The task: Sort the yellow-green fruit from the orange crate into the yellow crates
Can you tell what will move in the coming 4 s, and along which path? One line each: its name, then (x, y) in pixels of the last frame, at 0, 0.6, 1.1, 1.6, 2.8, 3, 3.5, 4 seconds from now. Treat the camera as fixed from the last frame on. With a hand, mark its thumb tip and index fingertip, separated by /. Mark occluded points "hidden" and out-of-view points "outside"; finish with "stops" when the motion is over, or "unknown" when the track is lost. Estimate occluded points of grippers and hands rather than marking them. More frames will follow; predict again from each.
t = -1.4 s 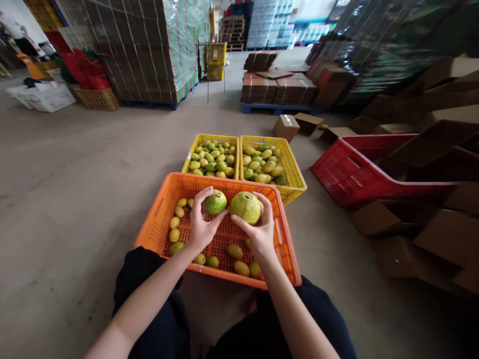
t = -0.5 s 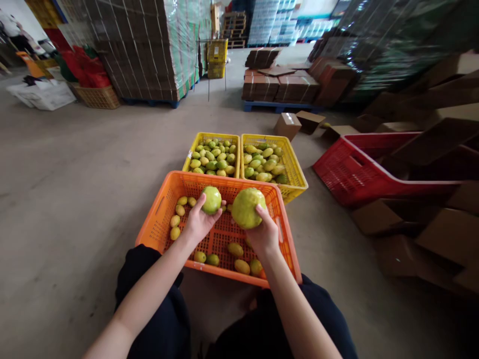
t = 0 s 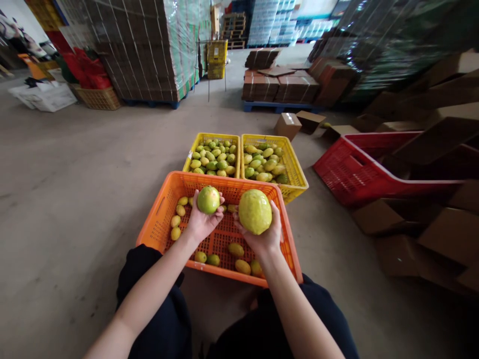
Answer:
small green lemon: (209, 200) (210, 202) (218, 198) (219, 197) (210, 204) (210, 203) hidden hidden
large yellow-green lemon: (254, 211) (253, 212) (252, 212) (247, 208) (250, 210) (249, 214) (273, 206) (276, 204)
right hand: (270, 199)/(249, 198) (268, 199)/(248, 200) (266, 199)/(248, 200) (261, 199)/(245, 200) (262, 201)/(246, 200) (259, 202)/(243, 201) (296, 195)/(274, 190) (303, 195)/(284, 189)

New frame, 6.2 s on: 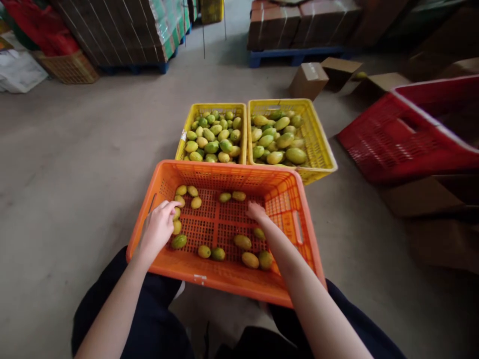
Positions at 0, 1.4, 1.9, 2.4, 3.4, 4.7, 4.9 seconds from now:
bumpy yellow-green lemon: (239, 195) (244, 223) (265, 225) (280, 222) (253, 234) stops
smooth pale yellow lemon: (204, 251) (204, 251) (204, 251) (204, 251) (217, 207) (222, 204) (222, 202)
left hand: (170, 214)/(181, 206) (174, 222)/(186, 215) unknown
right hand: (245, 204)/(245, 201) (236, 228)/(242, 208) (249, 233)/(263, 213) (264, 232)/(277, 211) (237, 246)/(256, 216) stops

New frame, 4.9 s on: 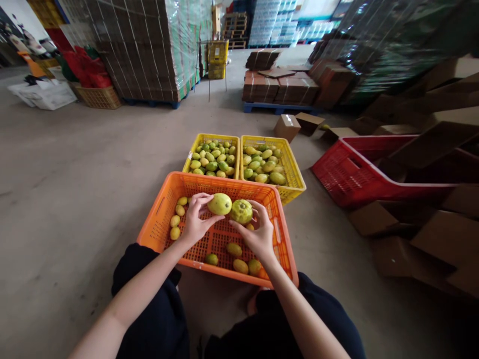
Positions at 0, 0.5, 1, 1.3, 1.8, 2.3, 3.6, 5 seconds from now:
smooth pale yellow lemon: (220, 204) (220, 202) (219, 211) (215, 211) (208, 206) (208, 206) (219, 198) (216, 203)
left hand: (222, 218)/(214, 199) (214, 203)/(219, 197) (214, 198)/(224, 205) (211, 200)/(221, 203) (203, 194)/(213, 198) (201, 196)/(213, 197) (223, 212)/(214, 193) (215, 203)/(217, 199)
right hand: (230, 220)/(245, 203) (235, 220)/(245, 206) (245, 205)/(237, 209) (249, 205)/(241, 208) (247, 205)/(241, 210) (241, 207)/(236, 209) (233, 215)/(247, 196) (246, 202)/(241, 205)

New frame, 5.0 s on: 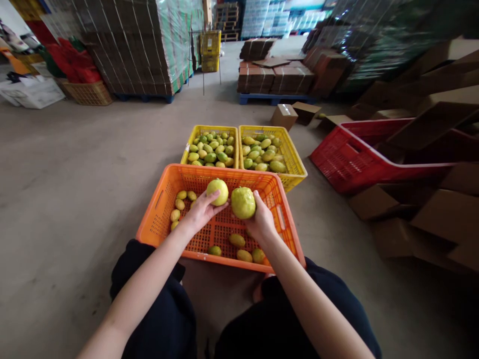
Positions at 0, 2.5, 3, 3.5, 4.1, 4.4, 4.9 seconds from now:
bumpy yellow-green lemon: (243, 202) (243, 205) (254, 181) (264, 158) stops
plump green lemon: (222, 200) (222, 200) (222, 200) (222, 200) (228, 199) (230, 197) (203, 195)
left hand: (219, 189)/(220, 186) (197, 212)/(197, 203) (198, 216)/(197, 210) (209, 222)/(206, 219) (231, 208)/(226, 200) (228, 194)/(230, 200) (191, 192)/(201, 190)
right hand: (251, 186)/(245, 190) (248, 189)/(243, 192) (272, 191)/(266, 190) (293, 188)/(292, 183) (294, 188)/(294, 189) (301, 189)/(303, 188) unknown

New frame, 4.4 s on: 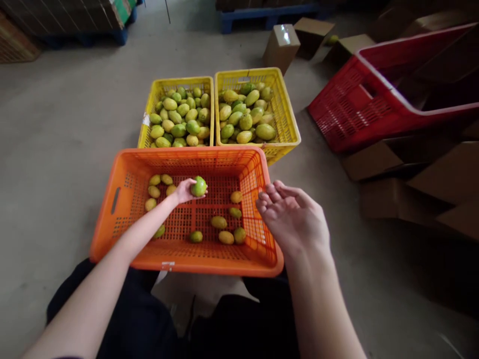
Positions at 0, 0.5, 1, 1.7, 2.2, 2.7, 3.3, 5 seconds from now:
plump green lemon: (198, 186) (143, 209) (129, 202) (127, 206) (119, 263) (136, 232) (151, 224) (171, 227)
small oval yellow-green lemon: (235, 212) hidden hidden (222, 201) (214, 206) (214, 200) hidden (178, 188)
left hand: (199, 179)/(204, 185) (140, 196)/(151, 192) (129, 189)/(140, 183) (125, 183)/(132, 170) (136, 204)/(145, 219) (147, 197)/(153, 195) (152, 196)/(164, 179) (151, 184)/(162, 193)

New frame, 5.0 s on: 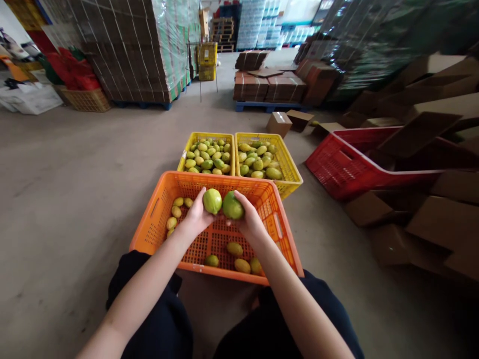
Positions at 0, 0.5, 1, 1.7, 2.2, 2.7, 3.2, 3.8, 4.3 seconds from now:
plump green lemon: (233, 206) (239, 203) (234, 205) (238, 199) (242, 193) (241, 193) (245, 203) (240, 199) (241, 195)
small oval yellow-green lemon: (213, 201) (209, 197) (208, 199) (211, 190) (219, 188) (215, 183) (209, 195) (211, 192) (214, 188)
left hand: (208, 188)/(216, 193) (202, 185)/(210, 187) (201, 189)/(215, 192) (214, 184)/(210, 184) (228, 197)/(214, 179) (206, 180)/(211, 174) (205, 180)/(222, 185) (204, 185)/(220, 189) (223, 193)/(208, 181)
right hand: (234, 192)/(232, 196) (245, 190)/(238, 193) (239, 192)/(233, 193) (239, 191)/(240, 190) (231, 201)/(249, 185) (249, 188)/(247, 184) (249, 186)/(238, 190) (247, 186)/(237, 190) (232, 197)/(247, 187)

